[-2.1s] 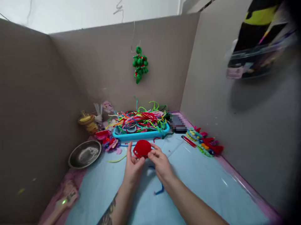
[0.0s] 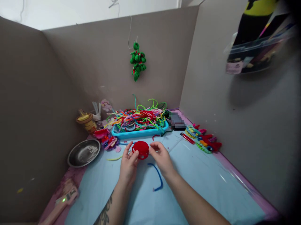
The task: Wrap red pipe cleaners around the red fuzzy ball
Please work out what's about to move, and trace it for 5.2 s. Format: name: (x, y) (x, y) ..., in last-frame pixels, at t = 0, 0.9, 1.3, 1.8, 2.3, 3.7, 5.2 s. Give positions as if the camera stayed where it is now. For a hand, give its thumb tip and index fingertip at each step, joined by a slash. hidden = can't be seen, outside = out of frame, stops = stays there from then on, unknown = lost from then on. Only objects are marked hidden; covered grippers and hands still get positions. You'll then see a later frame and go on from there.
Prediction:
red fuzzy ball: (141, 150) (146, 155) (147, 155) (146, 154) (142, 153) (131, 148) (144, 147)
left hand: (138, 151)/(132, 142) (142, 155)/(135, 142) (144, 157)/(134, 142) (145, 158)/(133, 141) (142, 155)/(128, 141) (132, 150)/(115, 145) (142, 154)/(130, 144)
right hand: (149, 148)/(151, 145) (145, 156)/(145, 146) (146, 155)/(146, 145) (146, 152)/(147, 145) (147, 150)/(147, 143) (141, 161)/(136, 153) (148, 150)/(147, 149)

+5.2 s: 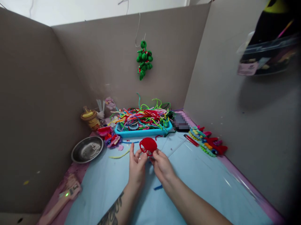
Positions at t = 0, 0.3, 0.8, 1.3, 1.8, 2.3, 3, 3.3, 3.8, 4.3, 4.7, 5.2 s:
red fuzzy ball: (148, 146) (146, 147) (148, 147) (141, 145) (144, 151) (150, 152) (149, 153) (149, 153) (149, 153) (150, 153) (149, 155) (148, 156)
left hand: (146, 153)/(133, 143) (141, 151)/(132, 143) (146, 154)/(136, 143) (138, 150)/(133, 144) (145, 153)/(137, 143) (152, 163)/(141, 142) (145, 157)/(137, 141) (144, 155)/(137, 141) (146, 156)/(136, 141) (143, 154)/(140, 142) (143, 154)/(140, 143) (141, 152)/(140, 144)
right hand: (152, 150)/(150, 148) (150, 151)/(148, 151) (153, 149)/(152, 149) (156, 147)/(155, 146) (154, 149)/(157, 141) (151, 153)/(157, 138) (154, 151)/(154, 139) (154, 151)/(154, 140) (153, 152)/(154, 140) (150, 157)/(155, 140) (149, 160)/(153, 141) (149, 162)/(150, 143)

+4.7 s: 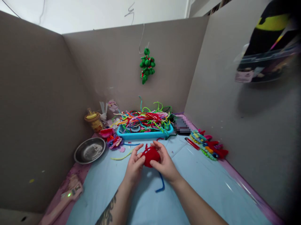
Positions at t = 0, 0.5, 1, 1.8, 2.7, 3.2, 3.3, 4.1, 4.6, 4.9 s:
red fuzzy ball: (151, 156) (150, 158) (149, 161) (148, 164) (151, 151) (148, 154) (148, 154) (149, 154) stops
left hand: (145, 156)/(142, 145) (143, 154)/(142, 146) (146, 156)/(140, 144) (147, 165)/(145, 147) (146, 160)/(148, 152) (143, 156)/(144, 149) (143, 157)/(144, 149) (140, 152)/(145, 151) (146, 157)/(146, 158) (144, 155)/(145, 152)
right hand: (151, 161)/(155, 143) (151, 164)/(152, 145) (155, 154)/(153, 148) (152, 156)/(152, 162) (149, 160)/(153, 141) (148, 164)/(149, 146) (148, 165)/(149, 146) (153, 163)/(147, 149) (150, 160)/(153, 142) (151, 161)/(151, 144)

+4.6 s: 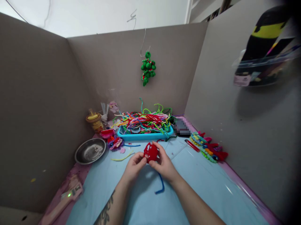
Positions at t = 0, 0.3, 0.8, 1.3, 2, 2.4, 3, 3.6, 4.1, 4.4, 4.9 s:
red fuzzy ball: (151, 153) (151, 154) (151, 155) (151, 153) (149, 153) (143, 151) (128, 147) (127, 148) (126, 148) (128, 147) (142, 152)
long red pipe cleaner: hidden hidden hidden hidden hidden hidden (150, 116) (148, 93) (160, 84) (159, 127) (153, 154)
left hand: (146, 158)/(146, 159) (144, 156)/(145, 153) (145, 156)/(147, 152) (145, 155)/(145, 158) (143, 154)/(147, 150) (139, 152)/(141, 146) (126, 150)/(124, 146) (126, 151)/(124, 148) (125, 150)/(124, 147) (128, 150)/(126, 145) (137, 151)/(138, 149)
right hand: (150, 161)/(153, 143) (151, 162)/(152, 145) (151, 163)/(149, 148) (153, 163)/(153, 143) (155, 159)/(159, 138) (157, 149)/(156, 146) (153, 118)/(152, 121) (149, 93)/(148, 95) (160, 68)/(159, 69) (153, 120)/(152, 122) (153, 152)/(151, 153)

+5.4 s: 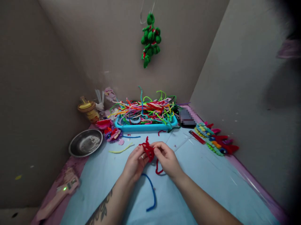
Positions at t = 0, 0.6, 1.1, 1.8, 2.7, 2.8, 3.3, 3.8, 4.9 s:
red fuzzy ball: (147, 151) (145, 145) (133, 138) (143, 145) stops
long red pipe cleaner: (157, 166) (158, 167) (160, 164) (168, 148) (175, 154) (175, 154) (174, 153) (165, 185) (161, 179)
bent blue pipe cleaner: (153, 190) (153, 190) (152, 194) (137, 138) stops
left hand: (144, 147)/(146, 147) (141, 146)/(143, 143) (129, 142)/(128, 141) (140, 146)/(143, 142) (144, 148)/(142, 141) (144, 148)/(143, 142) (143, 147)/(143, 142) (144, 148)/(143, 142) (146, 148)/(142, 142)
right hand: (154, 148)/(153, 151) (155, 150)/(151, 149) (147, 180)/(146, 185) (154, 154)/(151, 156) (153, 149)/(152, 152) stops

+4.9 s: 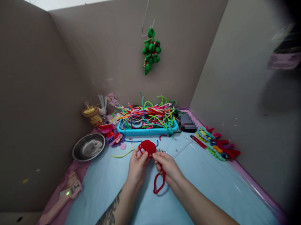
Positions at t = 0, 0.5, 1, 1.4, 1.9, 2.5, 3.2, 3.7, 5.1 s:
long red pipe cleaner: (163, 184) (161, 182) (161, 185) (163, 186) (166, 187) (163, 186) (164, 187) (162, 194) (161, 184)
right hand: (153, 153)/(155, 158) (152, 155)/(153, 155) (153, 156)/(153, 157) (152, 156)/(153, 158) (152, 157)/(153, 158) (152, 155)/(158, 153) (152, 156)/(156, 156) (156, 156)/(151, 153) (155, 155)/(152, 157)

